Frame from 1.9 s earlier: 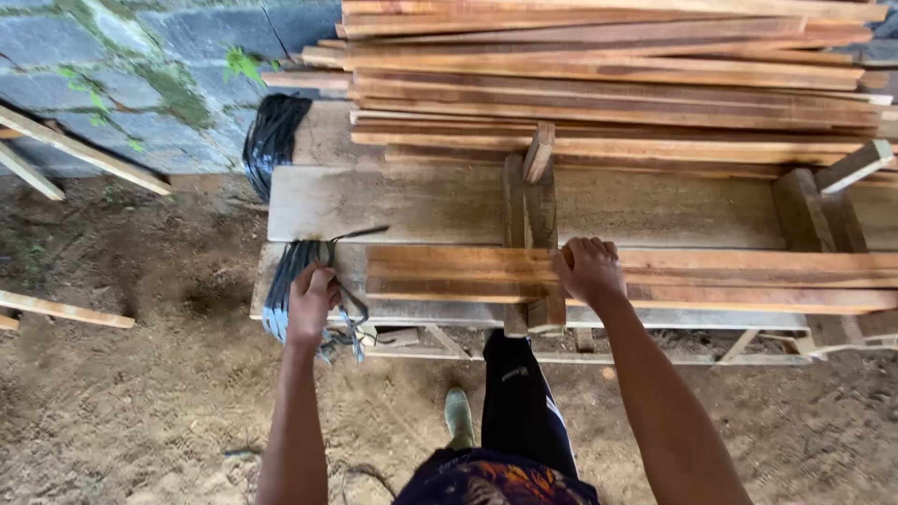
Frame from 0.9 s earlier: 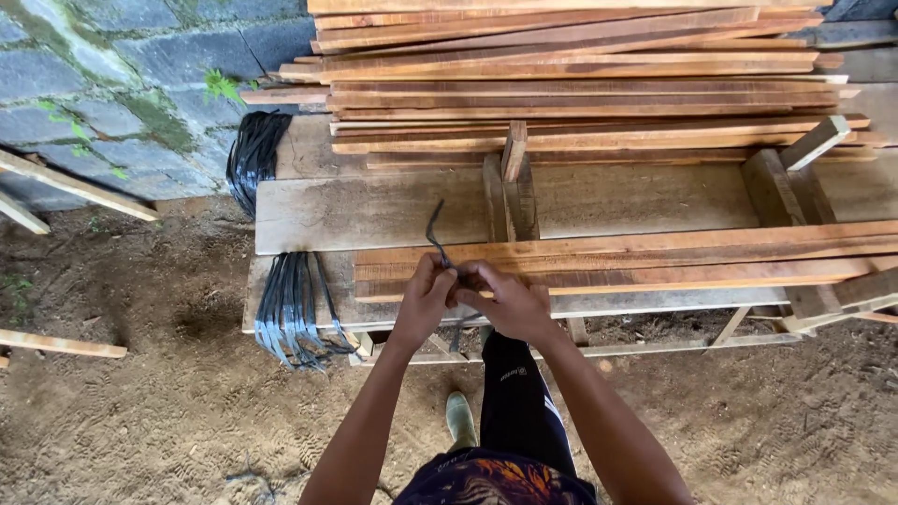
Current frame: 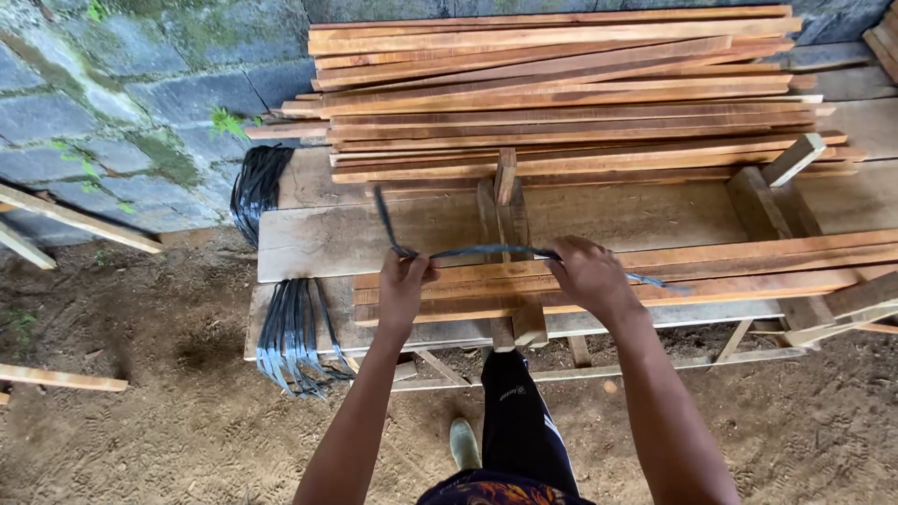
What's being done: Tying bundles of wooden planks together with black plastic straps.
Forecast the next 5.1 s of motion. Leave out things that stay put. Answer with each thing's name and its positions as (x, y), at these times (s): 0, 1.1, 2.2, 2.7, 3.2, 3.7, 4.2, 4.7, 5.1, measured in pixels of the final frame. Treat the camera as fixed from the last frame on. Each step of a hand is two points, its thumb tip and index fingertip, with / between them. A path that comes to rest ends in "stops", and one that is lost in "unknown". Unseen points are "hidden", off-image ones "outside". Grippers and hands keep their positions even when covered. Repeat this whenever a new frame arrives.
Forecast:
black plastic strap: (512, 250) (554, 246) (540, 261) (492, 266) (497, 281) (487, 282) (482, 282) stops
left hand: (423, 255)/(421, 253) (478, 359)/(482, 365) (479, 328)/(472, 319) (482, 336)/(485, 321) (479, 321)/(497, 310) (485, 315)/(496, 311) (480, 260)/(479, 258) (487, 237)/(489, 235) (482, 234)/(482, 237)
right hand: (552, 267)/(552, 251) (494, 231)/(485, 227) (480, 263)/(485, 269) (490, 260)/(491, 262) (496, 246)/(494, 256) (484, 246)/(481, 253) (486, 221)/(481, 235) (499, 204)/(483, 210) (486, 222)/(486, 216)

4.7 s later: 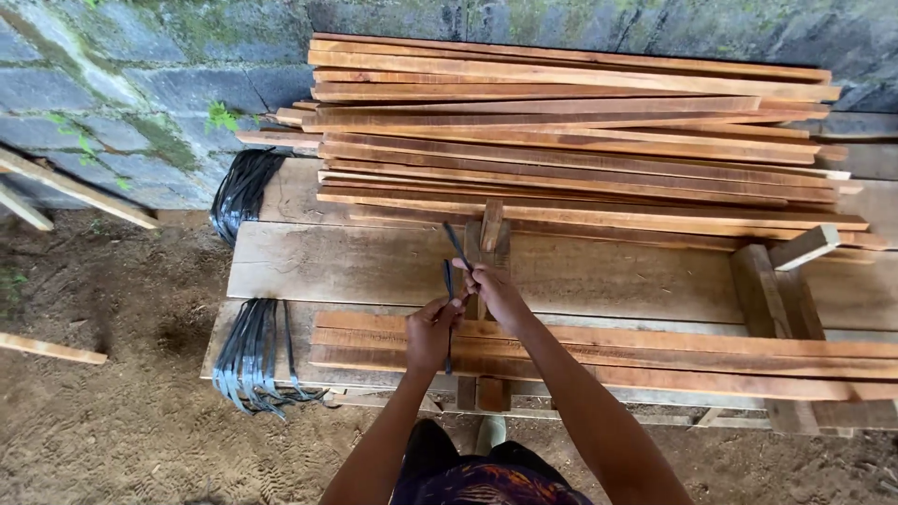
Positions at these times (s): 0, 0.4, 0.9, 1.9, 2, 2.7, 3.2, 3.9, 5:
left hand: (457, 302)/(460, 299) (453, 297)/(453, 299) (459, 298)/(457, 298) (458, 310)/(462, 315) (454, 310)/(455, 316) (451, 301)/(457, 306) (425, 305)/(426, 314) (443, 299)/(448, 316) (439, 333)/(446, 356)
right hand: (473, 272)/(457, 273) (459, 285)/(463, 275) (468, 291)/(469, 288) (467, 305)/(464, 307) (465, 316)/(460, 314) (466, 312)/(456, 305) (482, 302)/(485, 303) (465, 264)/(463, 275) (432, 298)/(445, 310)

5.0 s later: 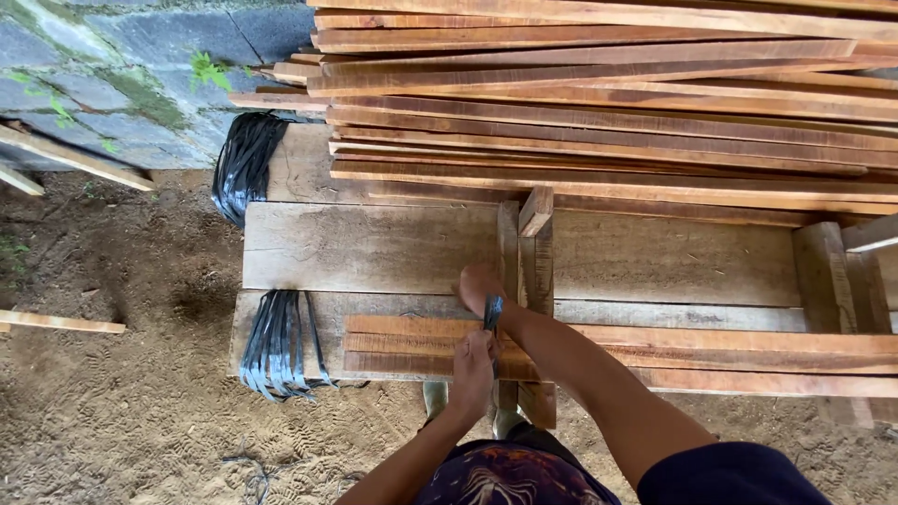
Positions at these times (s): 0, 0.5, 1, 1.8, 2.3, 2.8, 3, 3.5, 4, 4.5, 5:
black plastic strap: (494, 330) (492, 341) (492, 340) (490, 333) (488, 332) (482, 341) (483, 340) (481, 340) (482, 348) (485, 341) (483, 328)
left hand: (482, 332)/(490, 357) (476, 337)/(483, 328) (479, 336)/(488, 331) (478, 319)/(487, 346) (484, 326)/(497, 337) (468, 322)/(474, 352) (478, 329)/(483, 352) (472, 327)/(482, 349) (473, 336)/(482, 354) (476, 334)/(485, 355) (483, 284)/(480, 308)
right hand: (461, 280)/(476, 294) (463, 275)/(469, 290) (497, 265)/(488, 280) (464, 262)/(471, 277) (453, 271)/(469, 294) (477, 250)/(479, 276) (459, 257)/(467, 278) (450, 267)/(458, 284) (460, 261)/(467, 287) (451, 273)/(463, 289) (518, 279)/(518, 301)

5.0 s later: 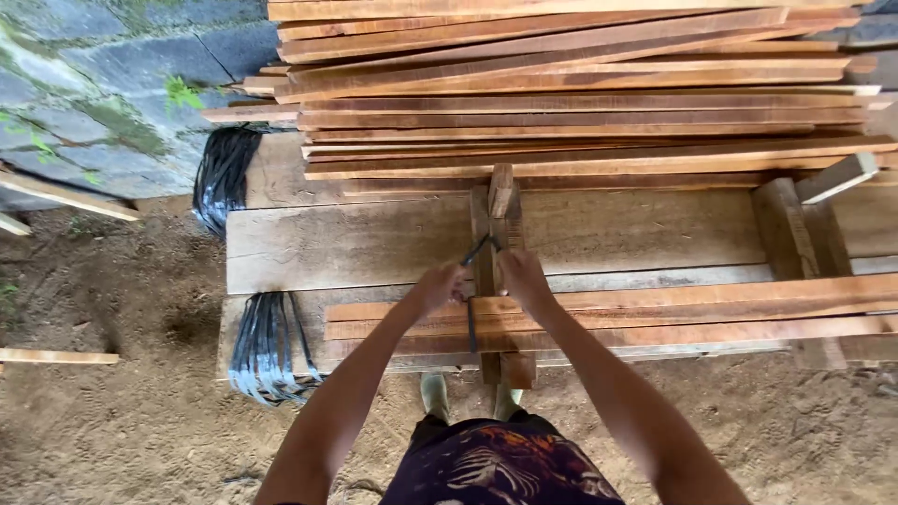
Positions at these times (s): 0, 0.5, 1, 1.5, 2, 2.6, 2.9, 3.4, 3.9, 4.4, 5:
left hand: (466, 266)/(466, 291) (456, 261)/(454, 271) (456, 284)/(456, 302) (466, 274)/(469, 294) (478, 295)/(471, 281) (484, 296)/(479, 293) (481, 294)/(480, 295) (481, 294)/(473, 293) (470, 303)/(460, 293) (475, 295)/(451, 294) (471, 296)/(468, 294)
right hand: (499, 258)/(500, 279) (487, 317)/(469, 300) (487, 321)/(472, 301) (484, 318)/(470, 302) (503, 280)/(482, 254) (469, 267)/(477, 241) (487, 308)/(480, 282) (484, 305)/(473, 288) (485, 302)/(476, 294) (478, 296)/(479, 295) (479, 286)/(486, 288)

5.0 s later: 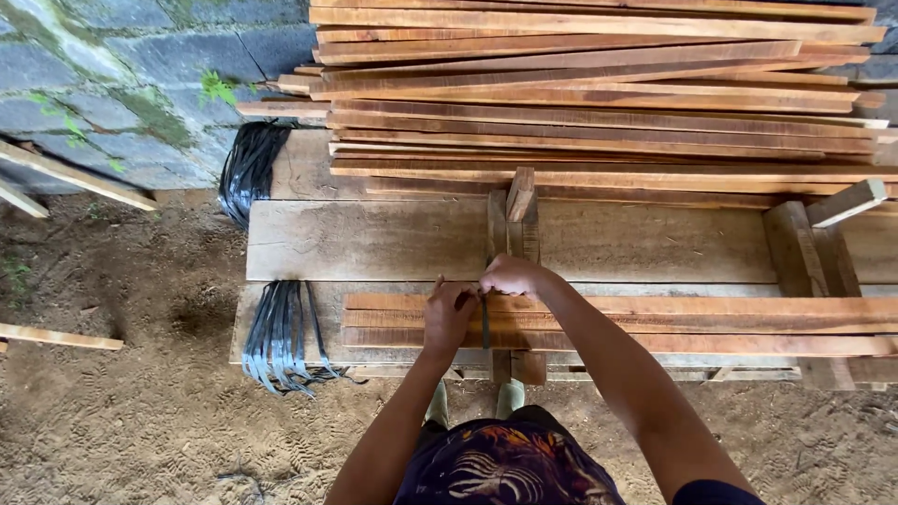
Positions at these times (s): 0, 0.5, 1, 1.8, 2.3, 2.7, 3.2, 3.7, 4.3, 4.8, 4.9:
bundle of wooden planks: (668, 324) (668, 324) (668, 324) (668, 324) (663, 323) (661, 319) (646, 316) stops
black plastic strap: hidden hidden hidden hidden hidden hidden hidden (318, 326) (470, 382) (554, 333) (592, 320)
left hand: (478, 299)/(475, 296) (486, 297)/(474, 294) (477, 299)/(472, 305) (477, 316)/(469, 322) (405, 301)/(394, 299) (388, 285)/(385, 292) (327, 339)/(332, 329) (328, 341)/(330, 331) (497, 414)/(496, 414) (553, 333)/(540, 341) (552, 305)/(542, 313)
right hand: (487, 290)/(493, 292) (489, 288)/(490, 292) (474, 270)/(484, 275) (471, 258)/(473, 256) (544, 291)/(558, 300) (544, 284)/(558, 292) (527, 304)/(544, 277) (519, 333)/(536, 288) (488, 424)/(505, 365) (610, 365)/(592, 351) (641, 346)/(627, 331)

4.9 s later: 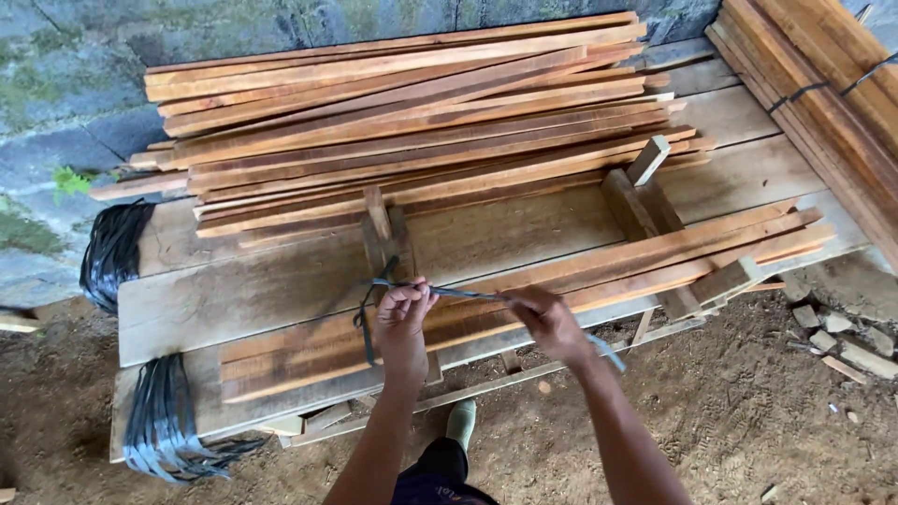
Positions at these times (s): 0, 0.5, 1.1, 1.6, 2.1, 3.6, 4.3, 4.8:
black plastic strap: (463, 293) (515, 237) (650, 197) (627, 245) (630, 244) (632, 255) (613, 262) (654, 252)
left hand: (425, 289)/(418, 298) (467, 232)/(462, 240) (540, 230)/(529, 224) (601, 315)/(582, 248) (587, 306)/(579, 247) (589, 299)/(584, 300) (620, 309)/(622, 306) (648, 324)/(647, 314)
right hand: (511, 305)/(496, 296) (530, 251)/(525, 237) (644, 200)/(646, 201) (610, 232)/(614, 234) (615, 228)/(615, 234) (600, 232)/(603, 238) (608, 233)/(606, 230) (689, 262)/(687, 256)

